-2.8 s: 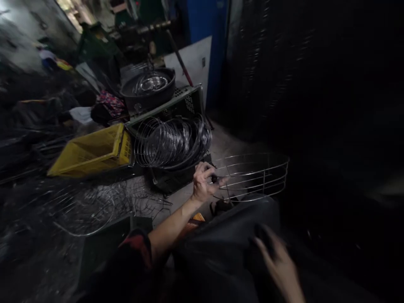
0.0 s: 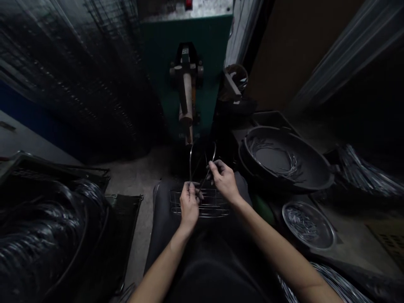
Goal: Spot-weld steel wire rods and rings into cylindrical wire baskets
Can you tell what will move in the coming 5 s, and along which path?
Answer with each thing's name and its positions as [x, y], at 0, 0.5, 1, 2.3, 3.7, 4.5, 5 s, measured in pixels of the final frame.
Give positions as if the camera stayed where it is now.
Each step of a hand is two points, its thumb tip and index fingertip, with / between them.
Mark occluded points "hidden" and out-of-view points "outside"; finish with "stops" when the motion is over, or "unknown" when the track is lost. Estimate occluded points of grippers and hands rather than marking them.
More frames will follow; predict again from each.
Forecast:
oval wire basket: [202, 203] [201, 203] [199, 187] [190, 157] [185, 157] stops
pair of curved wire rods: [202, 162] [199, 171] [191, 153] [179, 134] [175, 132] [178, 135] [183, 132]
left hand: [194, 183]/[198, 187] [196, 189]/[196, 185] [192, 194]/[180, 169] [186, 162]/[172, 137] [179, 160]/[164, 137] [178, 158]/[163, 134] [177, 161]/[166, 135]
right hand: [207, 163]/[209, 170] [198, 174]/[199, 179] [192, 151]/[196, 151] [185, 126]/[193, 128] [186, 127]/[192, 128] [186, 125]/[192, 127] [190, 124]/[193, 124]

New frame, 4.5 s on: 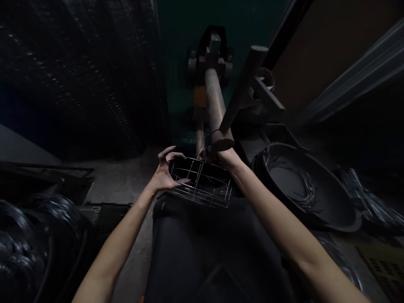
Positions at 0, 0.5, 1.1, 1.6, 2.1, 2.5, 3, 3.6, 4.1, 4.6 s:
oval wire basket: [200, 182] [202, 183] [237, 241] outside [228, 269] [217, 246] [225, 245] [229, 234] [220, 194] [213, 185]
pair of curved wire rods: [205, 160] [208, 157] [261, 149] [272, 178] [243, 179] [222, 183] [235, 190] [233, 180] [222, 155] [214, 161]
left hand: [190, 182]/[175, 149] [189, 185]/[180, 152] [189, 234]/[190, 224] [162, 209]/[166, 204] [193, 300]/[199, 274] [197, 264]/[205, 237] [203, 235]/[196, 235] [212, 233]/[205, 200] [207, 198]/[191, 167] [205, 187]/[187, 154]
right hand: [204, 137]/[210, 140] [208, 136]/[213, 137] [303, 210]/[301, 198] [333, 232]/[318, 225] [213, 181]/[214, 182] [248, 204]/[233, 203] [226, 231]/[217, 228] [217, 189]/[221, 185] [209, 154]/[217, 152] [207, 147]/[215, 145]

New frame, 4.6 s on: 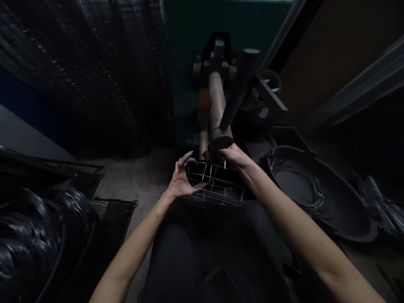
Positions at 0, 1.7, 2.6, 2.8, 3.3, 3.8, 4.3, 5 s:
oval wire basket: [213, 183] [202, 177] [230, 244] [234, 260] [252, 286] outside [216, 302] outside
pair of curved wire rods: [216, 160] hidden [234, 199] [245, 208] [263, 202] [232, 202] [217, 191] [213, 171]
left hand: [206, 185]/[190, 152] [191, 177]/[177, 143] [217, 229]/[219, 229] [204, 244]/[210, 244] [225, 216]/[218, 214] [202, 212]/[204, 210] [191, 201]/[194, 190] [195, 176]/[202, 166]

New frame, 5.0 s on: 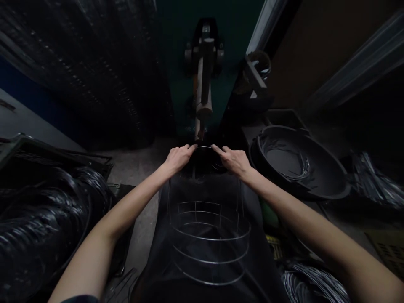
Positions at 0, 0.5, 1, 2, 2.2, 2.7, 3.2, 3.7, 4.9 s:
oval wire basket: [208, 242] [207, 231] [204, 231] [205, 219] [217, 240] [185, 204] [192, 176] [186, 167] [175, 168]
pair of curved wire rods: [205, 146] [201, 138] [199, 138] [211, 138] [217, 152] [208, 135] [214, 150] [212, 149] [197, 147]
short wire piece: hidden hidden hidden hidden hidden hidden hidden [263, 180] [202, 141]
left hand: [189, 151]/[196, 144] [187, 143]/[193, 139] [189, 141]/[190, 141] [192, 141]/[191, 141] [189, 156]/[190, 153] [176, 189]/[178, 191] [176, 159]/[178, 170] [185, 166]/[175, 162] [171, 162]/[164, 161]
right hand: [223, 153]/[212, 144] [220, 144]/[209, 136] [215, 142]/[209, 139] [227, 148]/[224, 154] [241, 168]/[237, 172] [281, 182]/[270, 174] [307, 223]/[310, 225] [266, 179]/[267, 180] [202, 141]/[206, 145]

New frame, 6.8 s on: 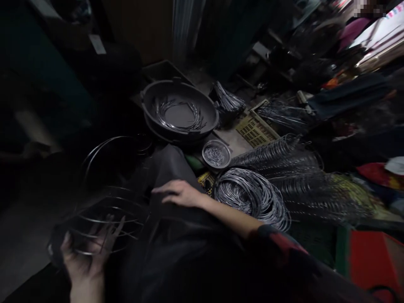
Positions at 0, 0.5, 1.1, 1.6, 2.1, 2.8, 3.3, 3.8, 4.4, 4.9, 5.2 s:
oval wire basket: hidden hidden [50, 231] [46, 237] [40, 236] [27, 244] [7, 251] [5, 260] [1, 258] outside outside
pair of curved wire rods: hidden hidden [86, 175] [66, 176] [55, 179] [39, 184] [13, 195] [7, 200] [5, 199] outside outside
short wire piece: hidden hidden [124, 161] [37, 181] [29, 178] [18, 180] [18, 177] hidden hidden hidden hidden
right hand: [165, 192]/[158, 187] [211, 158]/[212, 154] [125, 161]/[134, 159] [29, 185]/[58, 178] [26, 182]/[47, 177] [19, 181]/[38, 176] [50, 181]/[63, 174] [118, 209]/[127, 202] [136, 208]/[141, 205] [136, 214]/[138, 213] [136, 216]/[138, 214]

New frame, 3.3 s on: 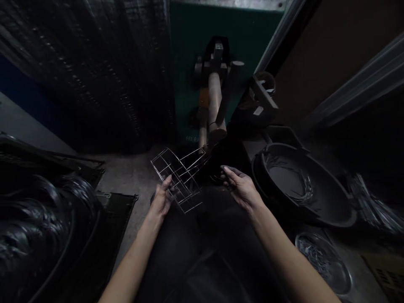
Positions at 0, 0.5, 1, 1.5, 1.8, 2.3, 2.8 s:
oval wire basket: [176, 180] [178, 184] [177, 182] [175, 180] [175, 179] [178, 181] [187, 212]
pair of curved wire rods: [196, 160] [198, 162] [197, 160] [195, 160] [195, 159] [198, 158] [213, 181]
short wire piece: [204, 154] hidden hidden hidden hidden hidden [217, 177]
right hand: [222, 168]/[225, 168] [231, 212]/[229, 211] [231, 222]/[226, 222] [225, 225]/[220, 225] [223, 226]/[218, 225] [224, 228]/[219, 227] [246, 251]/[239, 247]

